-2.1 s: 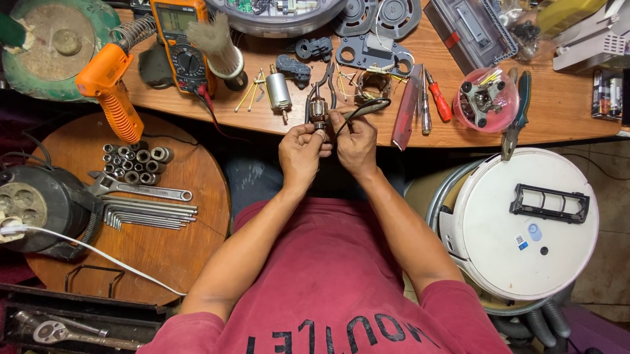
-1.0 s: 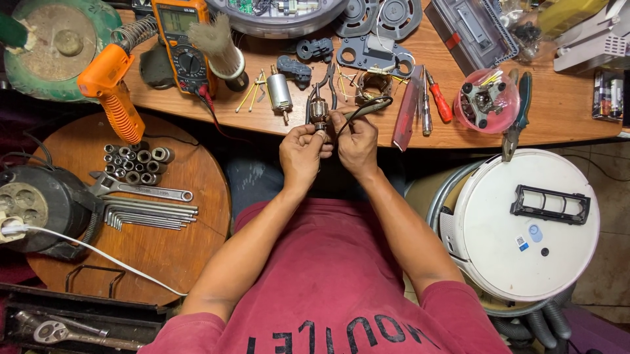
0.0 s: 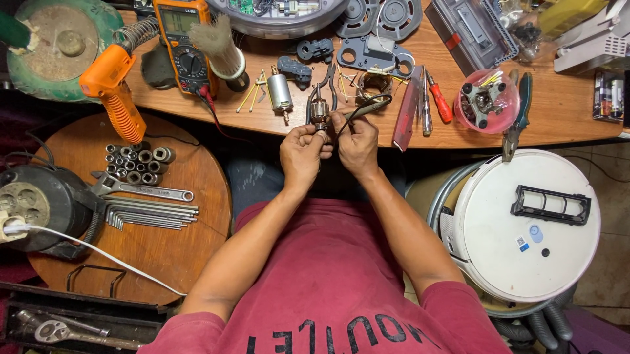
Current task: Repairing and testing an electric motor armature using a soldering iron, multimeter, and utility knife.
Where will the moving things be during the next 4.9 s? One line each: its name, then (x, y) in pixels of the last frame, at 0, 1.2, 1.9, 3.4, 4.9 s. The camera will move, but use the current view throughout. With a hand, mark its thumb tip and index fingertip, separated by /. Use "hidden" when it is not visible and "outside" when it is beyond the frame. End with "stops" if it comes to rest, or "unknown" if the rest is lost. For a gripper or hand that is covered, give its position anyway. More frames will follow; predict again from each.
copper-wound motor armature: (320, 110) (320, 110) (317, 112) (338, 163) (314, 181)
red utility knife: (408, 110) (408, 110) (408, 110) (387, 173) (343, 183)
black multimeter probe: (351, 115) (363, 174) hidden hidden hidden
left hand: (322, 133)/(316, 129) (328, 134)/(310, 112) (321, 124)/(311, 105) (329, 171)/(325, 146) (325, 191)/(324, 171)
right hand: (336, 115)/(332, 119) (361, 177)/(358, 171) (387, 128)/(399, 126) (346, 182)/(355, 181) (340, 178)/(336, 185)

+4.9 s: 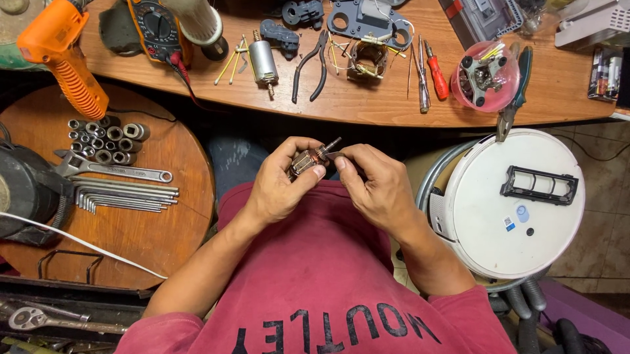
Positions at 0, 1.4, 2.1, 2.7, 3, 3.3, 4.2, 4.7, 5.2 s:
red utility knife: (345, 162) (339, 165) (329, 162) stops
right hand: (340, 156)/(335, 163) (333, 161)/(334, 171) (332, 163)/(334, 170) (331, 162)/(331, 172) (331, 164)/(330, 173) (331, 167)/(330, 173) (332, 170)/(332, 173) (336, 165)/(337, 168) (336, 167)/(337, 170)

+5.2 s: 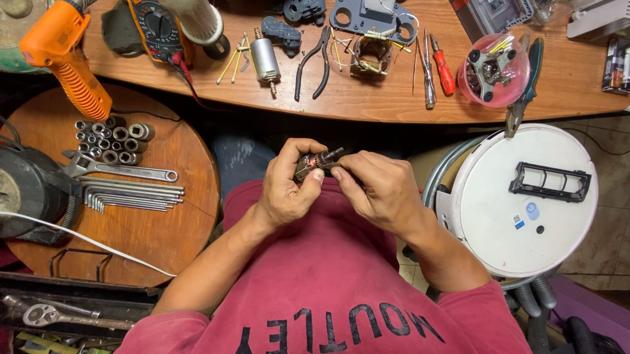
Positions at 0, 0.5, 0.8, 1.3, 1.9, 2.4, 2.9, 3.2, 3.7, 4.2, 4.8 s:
copper-wound motor armature: (312, 162) (315, 164) (315, 164) (315, 164) (315, 163) (317, 164) (316, 161) (319, 160) (318, 159) (327, 156) (323, 154)
red utility knife: (332, 165) (429, 187) (429, 188) (430, 189) (437, 181) (438, 182) (441, 184) (351, 155) (436, 192) (430, 203) (412, 182)
left hand: (317, 172)/(319, 151) (321, 172)/(324, 152) (321, 172)/(324, 153) (322, 172)/(325, 152) (321, 171)/(324, 152) (323, 172)/(327, 153) (322, 170)/(325, 150) (322, 167)/(331, 154) (317, 169)/(328, 149) (325, 165)/(333, 141) (323, 161)/(326, 139)
right hand: (337, 167)/(338, 171) (338, 169)/(340, 171) (339, 169)/(341, 170) (340, 169)/(341, 172) (337, 177)/(343, 176) (338, 180)/(345, 177) (340, 176)/(344, 174) (362, 152)/(351, 149) (423, 174)/(386, 119) (372, 185)/(371, 159) (348, 163)/(354, 153)

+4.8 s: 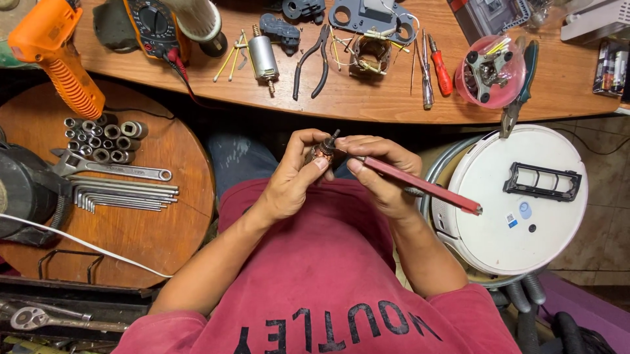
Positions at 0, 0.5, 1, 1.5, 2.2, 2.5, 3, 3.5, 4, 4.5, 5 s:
red utility knife: (411, 181) (406, 170) (408, 172) (412, 171) (406, 197) (404, 201) (417, 180) (419, 178) (419, 179) (420, 181) (425, 186)
right hand: (347, 162)/(353, 152) (343, 161)/(349, 152) (341, 161)/(346, 151) (343, 162)/(345, 153) (335, 173)/(335, 166) (335, 174)/(333, 169) (348, 168)/(352, 160) (349, 167)/(352, 158) (347, 169)/(352, 161) (347, 170)/(350, 162) (354, 170)/(359, 158)

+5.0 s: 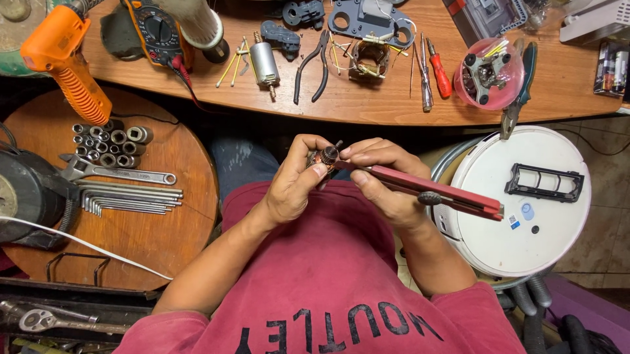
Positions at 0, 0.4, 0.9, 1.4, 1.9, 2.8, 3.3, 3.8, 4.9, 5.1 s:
red utility knife: (423, 188) (413, 169) (407, 160) (410, 168) (413, 184) (407, 203) (418, 185) stops
left hand: (321, 164)/(329, 147) (327, 160)/(331, 140) (327, 159)/(328, 141) (326, 161)/(328, 143) (321, 163)/(325, 146) (319, 164)/(325, 146) (322, 167)/(327, 146) (322, 169)/(325, 147) (329, 179)/(329, 150) (326, 173)/(330, 147)
right hand: (353, 173)/(358, 160) (351, 157)/(357, 147) (352, 155)/(356, 143) (347, 162)/(353, 152) (342, 171)/(346, 162) (338, 181)/(336, 174) (352, 171)/(353, 163) stops

